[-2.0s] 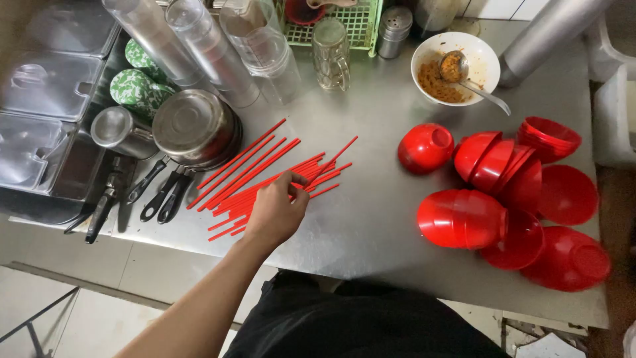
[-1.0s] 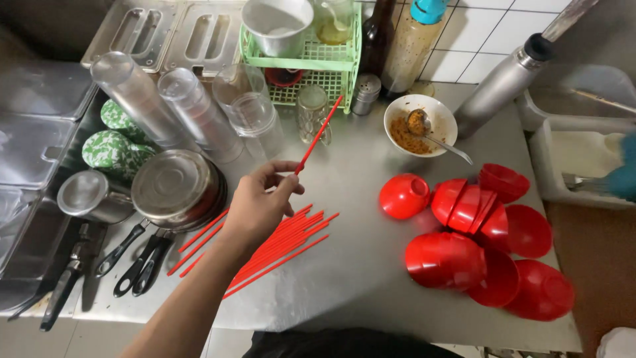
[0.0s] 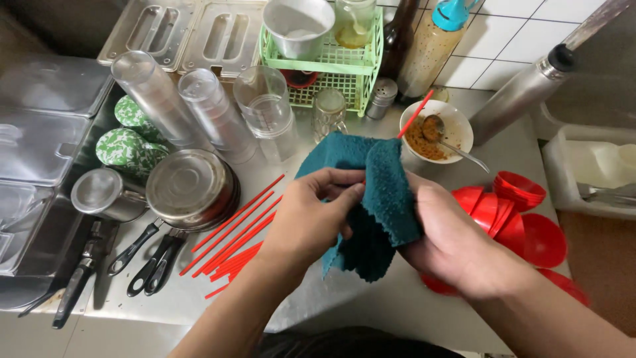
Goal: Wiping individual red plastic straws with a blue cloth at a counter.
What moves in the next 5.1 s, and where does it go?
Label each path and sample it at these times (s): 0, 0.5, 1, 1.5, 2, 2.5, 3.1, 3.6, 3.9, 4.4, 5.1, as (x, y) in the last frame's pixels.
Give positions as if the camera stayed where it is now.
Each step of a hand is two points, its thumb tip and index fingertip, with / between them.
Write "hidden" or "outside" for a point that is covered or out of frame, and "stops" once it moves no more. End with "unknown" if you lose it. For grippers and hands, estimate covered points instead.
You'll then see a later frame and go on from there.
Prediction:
red plastic straw: (390, 151) (370, 184) (366, 209) (380, 202) (369, 209) (371, 211) (379, 211) (364, 217) (359, 203) (390, 175) (321, 166)
dark teal cloth: (363, 199) (371, 194) (369, 209) (373, 212) (364, 213) (357, 196) (381, 160) (375, 180) (332, 209) (356, 196) (352, 240)
left hand: (363, 189)/(365, 181) (346, 208)/(360, 209) (354, 221)/(365, 219) (353, 249)/(355, 246) (345, 234)/(354, 252) (347, 239)/(358, 255) (345, 261)/(358, 279) (334, 274)/(325, 282) (340, 251)/(339, 265) (360, 263)/(359, 279) (296, 121)/(307, 133)
right hand: (390, 164)/(359, 175) (400, 160)/(371, 169) (400, 168)/(372, 178) (403, 174)/(375, 181) (396, 176)/(371, 182) (402, 163)/(377, 167) (423, 133)/(389, 134) (401, 156)/(376, 157) (379, 173)/(350, 181) (395, 152)/(376, 157) (347, 207)/(352, 195)

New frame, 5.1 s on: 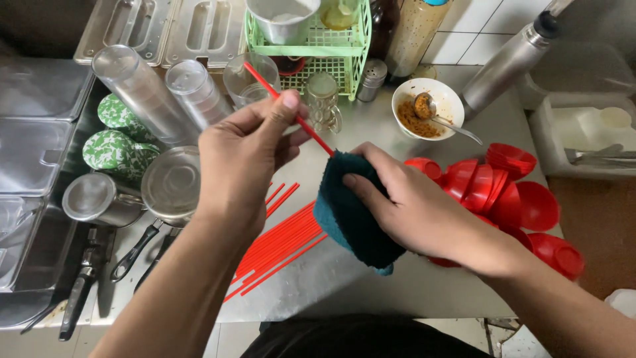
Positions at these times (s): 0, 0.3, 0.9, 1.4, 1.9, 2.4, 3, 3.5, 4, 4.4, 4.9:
red plastic straw: (320, 142) (292, 124) (329, 155) (299, 126) (299, 115) (302, 113) (307, 110) (316, 95) (327, 80) (324, 77) (323, 73)
dark teal cloth: (356, 214) (357, 224) (350, 221) (346, 211) (349, 202) (351, 197) (341, 204) (351, 192) (357, 175) (356, 179) (362, 187)
left hand: (292, 96)/(304, 109) (258, 71)/(263, 87) (303, 111)/(317, 108) (275, 78)/(274, 96) (267, 63)/(280, 65) (277, 70)/(277, 83) (269, 58)/(288, 50) (275, 32)/(294, 26) (294, 14)/(299, 25) (290, 15)/(304, 9) (297, 15)/(312, 6)
right hand: (349, 181)/(352, 170) (351, 193)/(356, 186) (345, 187)/(344, 178) (339, 184)/(335, 180) (343, 173)/(341, 175) (341, 168)/(341, 163) (336, 163)/(333, 167) (344, 148)/(343, 154) (353, 137)/(352, 139) (352, 135)/(342, 142) (361, 127)/(345, 129)

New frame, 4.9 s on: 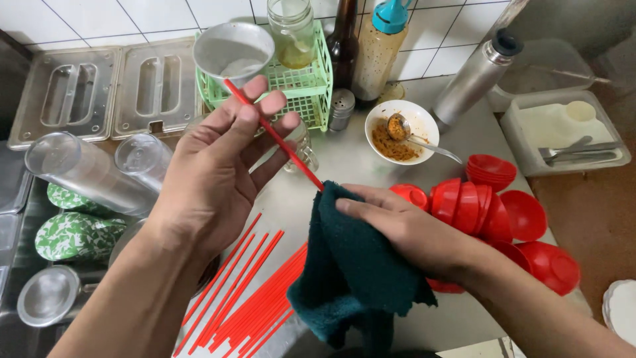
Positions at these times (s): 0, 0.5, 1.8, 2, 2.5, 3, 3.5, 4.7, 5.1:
red plastic straw: (291, 154) (319, 169) (328, 192) (315, 193) (312, 182) (313, 158) (261, 171) (209, 134) (220, 124)
dark teal cloth: (356, 266) (338, 242) (334, 154) (314, 175) (313, 138) (306, 149) (311, 239) (316, 238) (309, 220)
left hand: (250, 109)/(266, 89) (294, 124)/(296, 129) (290, 237)/(307, 261) (296, 227)/(307, 255) (285, 234)/(301, 264) (291, 228)/(310, 245) (199, 142)/(229, 124) (128, 61)/(150, 53) (171, 70)/(185, 65)
right hand: (344, 200)/(326, 198) (331, 198)/(329, 199) (365, 122)/(335, 127) (348, 130)/(319, 134) (339, 104)/(312, 114) (329, 110)/(304, 119) (290, 184)/(281, 173) (303, 203)/(306, 202) (297, 187)/(300, 172)

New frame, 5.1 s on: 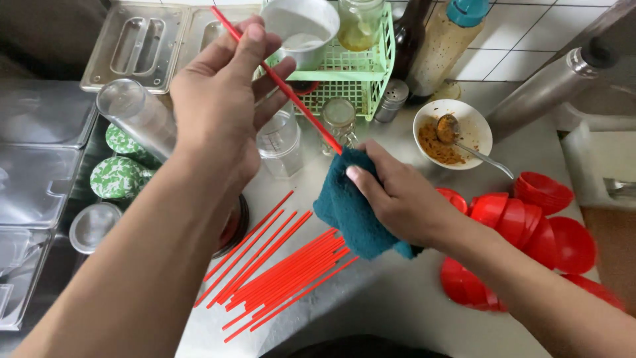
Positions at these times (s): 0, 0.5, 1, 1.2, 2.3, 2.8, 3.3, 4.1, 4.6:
red plastic straw: (290, 93) (335, 121) (355, 185) (357, 199) (305, 179) (295, 145) (289, 125) (239, 119) (239, 119)
dark teal cloth: (358, 207) (351, 190) (362, 237) (374, 243) (363, 252) (383, 246) (383, 229) (397, 213) (348, 222)
left hand: (257, 30)/(267, 28) (317, 56)/(331, 51) (331, 93)/(341, 75) (339, 112)/(334, 98) (242, 62)/(244, 63) unknown
right hand: (353, 171)/(355, 156) (348, 145)/(348, 140) (363, 193)/(364, 193) (372, 205)/(376, 202) (362, 221)/(369, 203) (383, 211)/(388, 206) (383, 195)/(385, 193) (398, 179)/(401, 176) (351, 181)/(327, 173)

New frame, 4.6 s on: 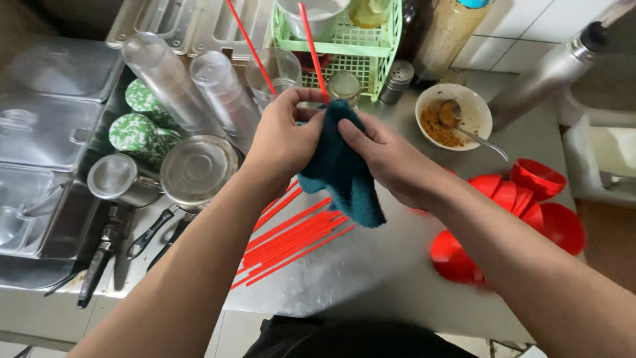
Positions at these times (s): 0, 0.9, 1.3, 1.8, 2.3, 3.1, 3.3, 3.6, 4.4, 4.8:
dark teal cloth: (341, 167) (346, 179) (350, 205) (347, 216) (353, 196) (352, 195) (352, 200) (383, 160) (381, 177) (380, 163)
red plastic straw: (318, 70) (334, 123) (334, 117) (317, 131) (340, 126) (355, 168) (357, 161) (411, 128) (394, 167) (367, 196)
left hand: (326, 115)/(326, 101) (327, 76)/(321, 87) (312, 63)/(325, 65) (284, 31)/(283, 66) (322, 67)/(333, 70) (363, 99)/(361, 111) (364, 93)/(351, 104) (368, 154)/(346, 166) (357, 205)/(355, 215) (331, 233)/(327, 256)
right hand: (345, 125)/(325, 123) (335, 130)/(332, 134) (347, 138)/(334, 151) (337, 154)/(325, 166) (347, 145)/(341, 160) (354, 153)/(347, 159) (356, 153)/(347, 157) (408, 124)/(392, 122) (410, 144)/(381, 149) (416, 138)/(389, 141)

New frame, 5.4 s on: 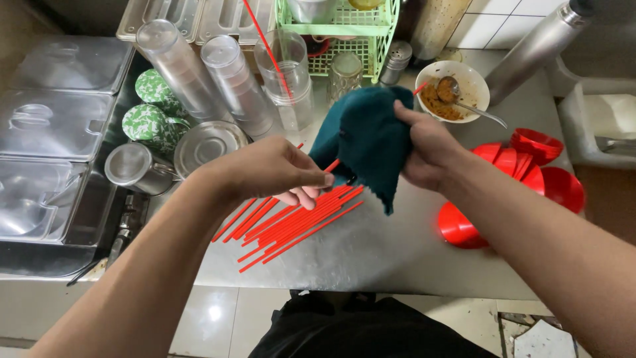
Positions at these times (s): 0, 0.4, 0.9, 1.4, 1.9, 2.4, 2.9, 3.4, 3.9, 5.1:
dark teal cloth: (366, 139) (359, 145) (351, 181) (365, 187) (346, 159) (356, 183) (348, 177) (362, 198) (366, 192) (391, 224)
red plastic straw: (370, 133) (391, 104) (328, 96) (313, 88) (333, 84) (336, 116) (348, 150) (336, 141) (321, 111) (262, 52)
left hand: (324, 181)/(320, 194) (346, 171)/(335, 172) (315, 61)/(324, 63) (294, 45)/(300, 46) (321, 41)/(325, 39) (330, 77)/(331, 70) (336, 98)/(335, 96) (322, 99)/(308, 111) (312, 84)/(308, 84) (209, 9)/(196, 23)
right hand: (400, 97)/(370, 107) (389, 102)/(366, 110) (340, 125)/(333, 133) (342, 134)/(339, 136) (338, 116)/(334, 120) (339, 138)/(344, 127) (343, 148)/(345, 137) (347, 161)/(355, 153) (351, 158)/(359, 155) (380, 189)/(388, 175)

